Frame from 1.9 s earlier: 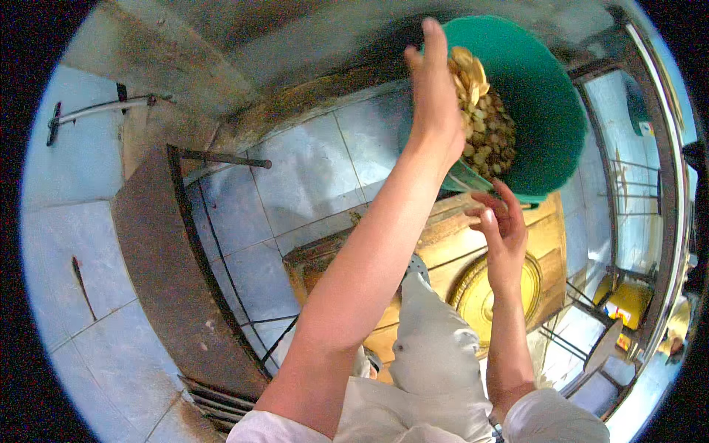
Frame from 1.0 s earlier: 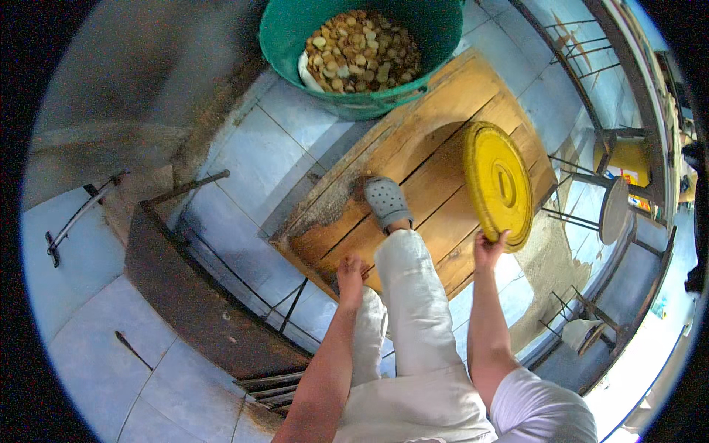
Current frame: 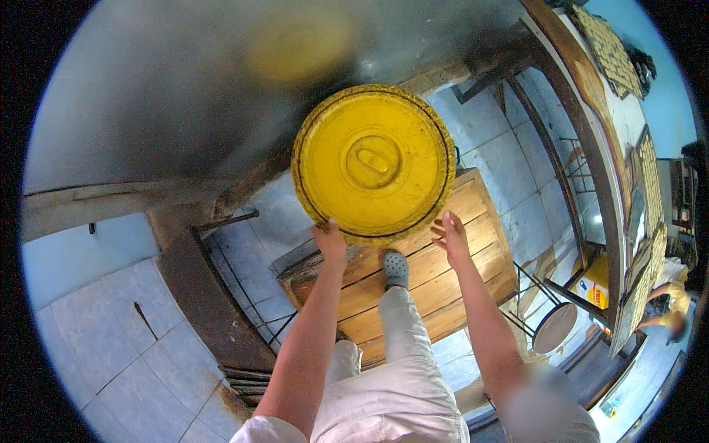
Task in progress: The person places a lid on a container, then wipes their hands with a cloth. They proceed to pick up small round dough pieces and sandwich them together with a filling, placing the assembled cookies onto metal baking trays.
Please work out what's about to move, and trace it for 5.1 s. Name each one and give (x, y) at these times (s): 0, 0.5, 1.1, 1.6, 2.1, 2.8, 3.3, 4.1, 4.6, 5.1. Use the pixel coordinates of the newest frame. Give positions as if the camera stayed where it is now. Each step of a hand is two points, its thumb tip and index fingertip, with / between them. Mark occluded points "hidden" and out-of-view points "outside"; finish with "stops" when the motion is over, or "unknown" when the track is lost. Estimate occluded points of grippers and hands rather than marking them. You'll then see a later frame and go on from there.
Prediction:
yellow plastic lid: (374, 163) (377, 168) (381, 164) (384, 165) (387, 163) (334, 190) (332, 184) stops
left hand: (335, 219)/(318, 223) (342, 228)/(326, 233) (371, 227)/(357, 239) (340, 204)/(317, 200) (338, 201)/(329, 199) (279, 193)/(262, 191) (306, 358)/(309, 351) unknown
right hand: (446, 213)/(445, 212) (428, 213)/(444, 210) (444, 147)/(462, 133) (451, 142)/(469, 128) (454, 147)/(476, 140) (385, 228)/(406, 234) (442, 223)/(449, 209) (240, 374)/(232, 352) (261, 368)/(256, 348) outside

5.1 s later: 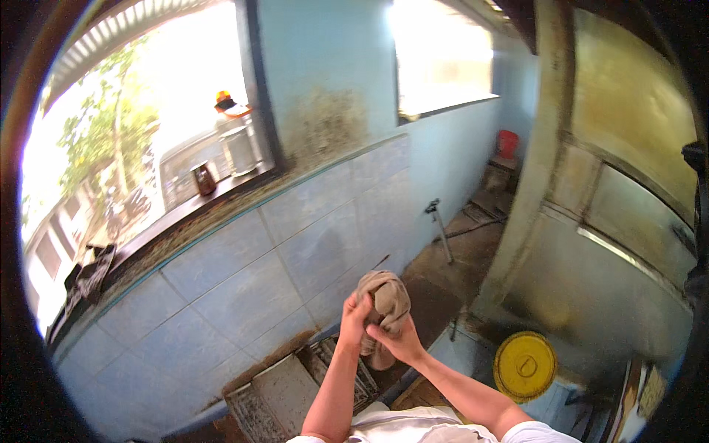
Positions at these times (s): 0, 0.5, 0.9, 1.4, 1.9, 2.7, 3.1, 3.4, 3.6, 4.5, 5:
brown wiping cloth: (384, 306) (583, 305) (558, 352) (568, 317) (583, 339) (490, 360) (544, 350) (562, 411) (579, 363) (587, 394) (591, 383)
left hand: (369, 296)/(378, 289) (525, 333)/(562, 337) (549, 341)/(565, 335) (550, 335)/(574, 339) (481, 300)/(502, 289) (497, 341)/(493, 332) (525, 324)/(545, 321) (566, 359)/(579, 352) (571, 356)/(576, 344) (586, 362)/(576, 355) (593, 373)/(581, 367)
right hand: (366, 332)/(387, 290) (580, 309)/(595, 303) (555, 362)/(573, 345) (574, 327)/(578, 313) (592, 342)/(582, 325) (492, 365)/(496, 345) (545, 377)/(555, 339) (624, 341)/(608, 320) (607, 374)/(592, 360) (632, 391)/(610, 351) (598, 376)/(570, 359)

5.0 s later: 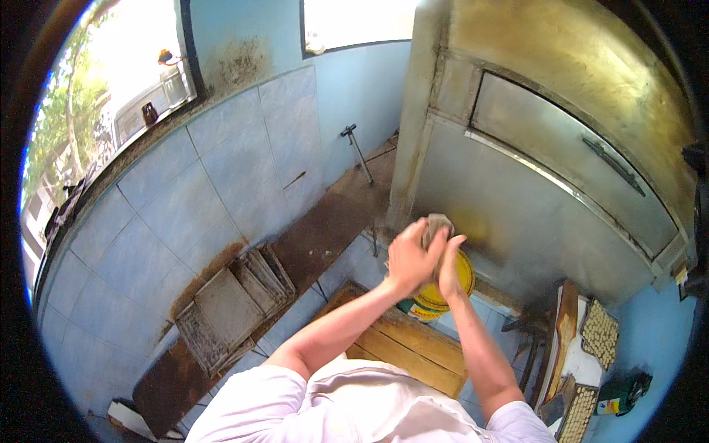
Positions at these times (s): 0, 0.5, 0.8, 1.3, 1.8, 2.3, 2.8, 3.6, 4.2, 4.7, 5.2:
brown wiping cloth: (436, 235) (399, 264) (331, 242) (269, 211) (119, 134) hidden hidden hidden hidden hidden hidden
left hand: (445, 230)/(434, 226) (385, 218)/(402, 218) (311, 213)/(332, 214) (272, 213)/(275, 211) (127, 135)/(121, 138) (238, 220)/(231, 209) (329, 302)/(335, 286) (445, 378)/(451, 373) (540, 434)/(546, 432) (526, 425)/(537, 426) (527, 423)/(535, 422)
right hand: (458, 239)/(432, 226) (448, 225)/(404, 208) (383, 237)/(367, 229) (270, 228)/(278, 214) (296, 270)/(283, 254) (385, 373)/(388, 373) (404, 418)/(413, 420) outside outside outside (558, 429)/(557, 428)

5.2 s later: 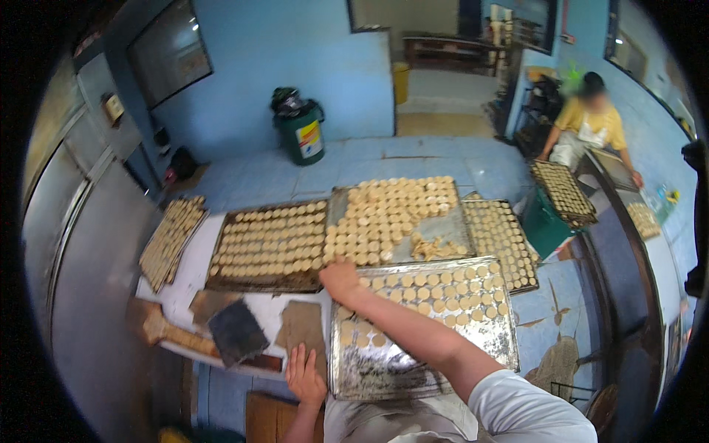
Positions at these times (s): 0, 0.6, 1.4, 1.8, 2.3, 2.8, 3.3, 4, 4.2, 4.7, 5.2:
stack of dough rounds: hidden hidden hidden hidden (396, 232) (385, 308) (382, 363) (385, 355) (389, 356) (397, 356) (417, 356)
flat dough round: hidden hidden hidden hidden hidden hidden hidden hidden hidden (412, 350) (424, 337)
left hand: (314, 369)/(313, 351) (317, 363)/(313, 346) (319, 342)/(314, 318) (313, 344)/(311, 320) (310, 339)/(303, 320) (378, 360)/(367, 330) (389, 370)/(390, 350) (389, 361)/(391, 345) (394, 362)/(396, 345) (402, 363)/(403, 345) (420, 362)/(421, 344)
right hand: (331, 281)/(331, 279) (339, 267)/(338, 264) (451, 220)/(447, 217) (410, 237)/(409, 222) (401, 248)/(396, 229) (395, 316)/(385, 297) (396, 369)/(397, 366) (398, 359)/(401, 357) (416, 344)/(421, 343) (420, 346)/(426, 345) (436, 353)/(441, 349)

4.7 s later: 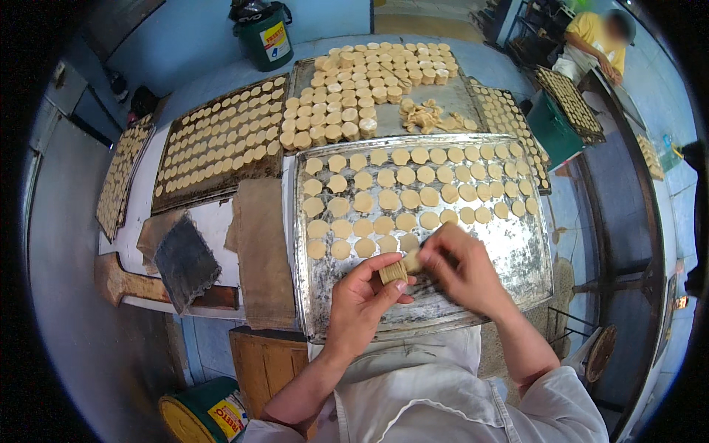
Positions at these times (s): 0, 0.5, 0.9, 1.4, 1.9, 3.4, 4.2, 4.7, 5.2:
stack of dough rounds: (392, 272) (422, 271) (432, 268) (458, 263) (472, 262) (418, 285) (325, 298) (348, 300) (386, 269)
flat dough round: (413, 261) (432, 242) stops
flat dough round: hidden hidden (458, 252) (472, 238) stops
flat dough round: hidden hidden hidden hidden hidden (440, 271) (317, 275) stops
left hand: (401, 282)/(400, 254) (427, 280)/(426, 252) (440, 278)/(439, 253) (462, 275)/(462, 247) (473, 273)/(474, 247) (411, 295)/(417, 292) (324, 306)/(328, 304) (342, 311)/(351, 301) (353, 313)/(364, 305)
right hand: (425, 255)/(433, 253) (449, 265)/(454, 260) (463, 251)/(472, 248) (481, 263)/(485, 259) (495, 256)/(497, 251) (448, 268)/(451, 266) (345, 282)/(354, 277) (364, 296)/(374, 288) (390, 284)/(396, 277)

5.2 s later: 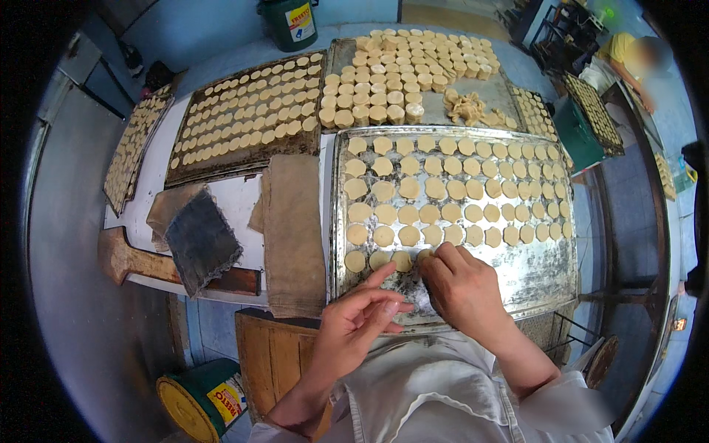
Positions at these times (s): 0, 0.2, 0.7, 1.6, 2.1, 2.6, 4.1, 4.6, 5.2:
stack of dough rounds: (425, 260) (417, 263) (408, 285) (414, 294) (475, 97) hidden hidden hidden hidden
pile of dough scraps: (472, 109) (472, 109) (472, 109) (472, 109) (472, 109) (456, 105) (472, 111) (473, 107) (473, 103)
left hand: (391, 305)/(402, 296) (406, 301)/(413, 291) (403, 297)/(408, 290) (403, 300)/(412, 292) (400, 310)/(411, 299) (400, 302)/(408, 290) (424, 314)/(427, 300) (415, 314)/(419, 299) (420, 312)/(426, 297)
right hand: (428, 276)/(435, 269) (425, 273)/(428, 270) (420, 284)/(422, 287) (415, 308)/(423, 292) (474, 96)/(474, 92) (445, 117)/(448, 92) (481, 105)/(476, 102) (459, 103)/(458, 101) (493, 121)/(500, 118)

